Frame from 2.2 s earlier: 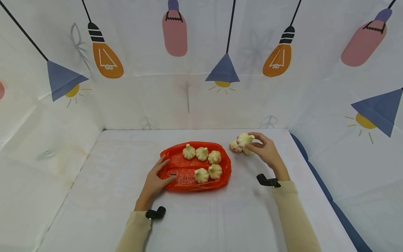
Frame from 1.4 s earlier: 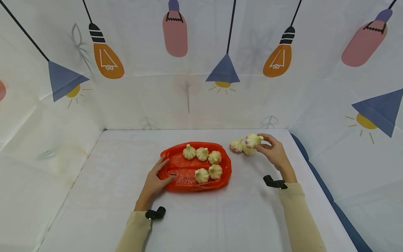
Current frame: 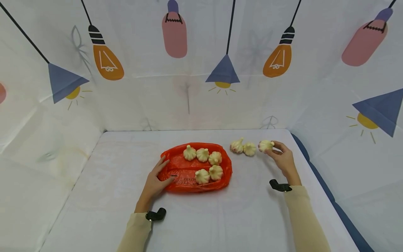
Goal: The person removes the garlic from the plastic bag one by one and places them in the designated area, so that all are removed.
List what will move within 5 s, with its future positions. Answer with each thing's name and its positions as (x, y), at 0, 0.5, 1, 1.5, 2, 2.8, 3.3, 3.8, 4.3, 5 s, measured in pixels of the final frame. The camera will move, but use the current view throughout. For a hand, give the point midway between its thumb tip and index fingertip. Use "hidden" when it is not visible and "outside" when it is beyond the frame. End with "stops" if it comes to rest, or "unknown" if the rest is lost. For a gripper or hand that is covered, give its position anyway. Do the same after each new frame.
right hand: (271, 146) (269, 148) (269, 149) (268, 149) (268, 149) (270, 148) (264, 144) (255, 142) (235, 146) (212, 158)

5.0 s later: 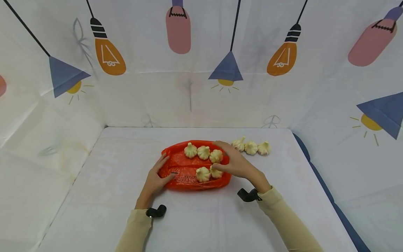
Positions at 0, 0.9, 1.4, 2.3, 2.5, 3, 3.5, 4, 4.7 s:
white garlic bulb: (203, 174) (203, 174) (203, 174) (203, 174) (202, 174) (202, 173) (201, 167) (206, 159) (220, 146)
right hand: (213, 156) (200, 168) (201, 173) (200, 174) (201, 177) (200, 175) (201, 169) (206, 161) (221, 148)

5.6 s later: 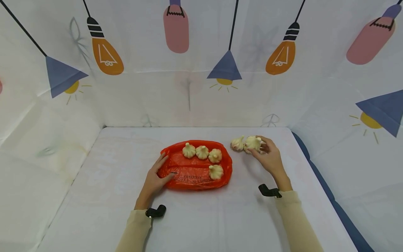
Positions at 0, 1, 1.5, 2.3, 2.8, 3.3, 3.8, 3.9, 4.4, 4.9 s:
white garlic bulb: (253, 144) (279, 145) stops
right hand: (256, 145) (283, 145) (283, 149) (281, 147) (280, 146) (282, 143) (261, 140) (257, 139) (230, 137) (206, 141)

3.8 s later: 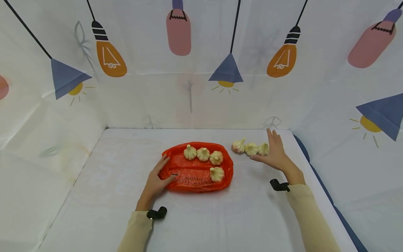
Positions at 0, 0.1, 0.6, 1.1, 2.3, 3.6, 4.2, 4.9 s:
white garlic bulb: (190, 153) (190, 153) (190, 153) (190, 153) (189, 153) (183, 159) stops
right hand: (263, 143) (258, 141) (231, 139) (207, 143) (187, 152) (180, 157) (183, 160) (183, 160)

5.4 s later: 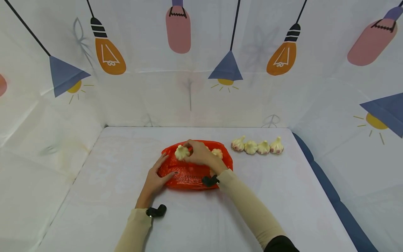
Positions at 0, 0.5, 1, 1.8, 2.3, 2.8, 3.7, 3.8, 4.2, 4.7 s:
white garlic bulb: (182, 153) (189, 147) (209, 140) (235, 141) (239, 146) (239, 152) (238, 156) stops
right hand: (183, 154) (191, 149) (211, 141) (238, 143) (243, 149) (242, 155) stops

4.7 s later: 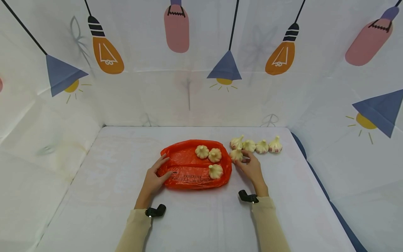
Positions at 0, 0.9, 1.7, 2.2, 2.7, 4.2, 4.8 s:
white garlic bulb: (201, 151) (201, 151) (201, 151) (201, 151) (195, 154) (182, 158) (182, 158)
right hand: (240, 157) (242, 148) (211, 143) (200, 149) (190, 152) (183, 158) (182, 159)

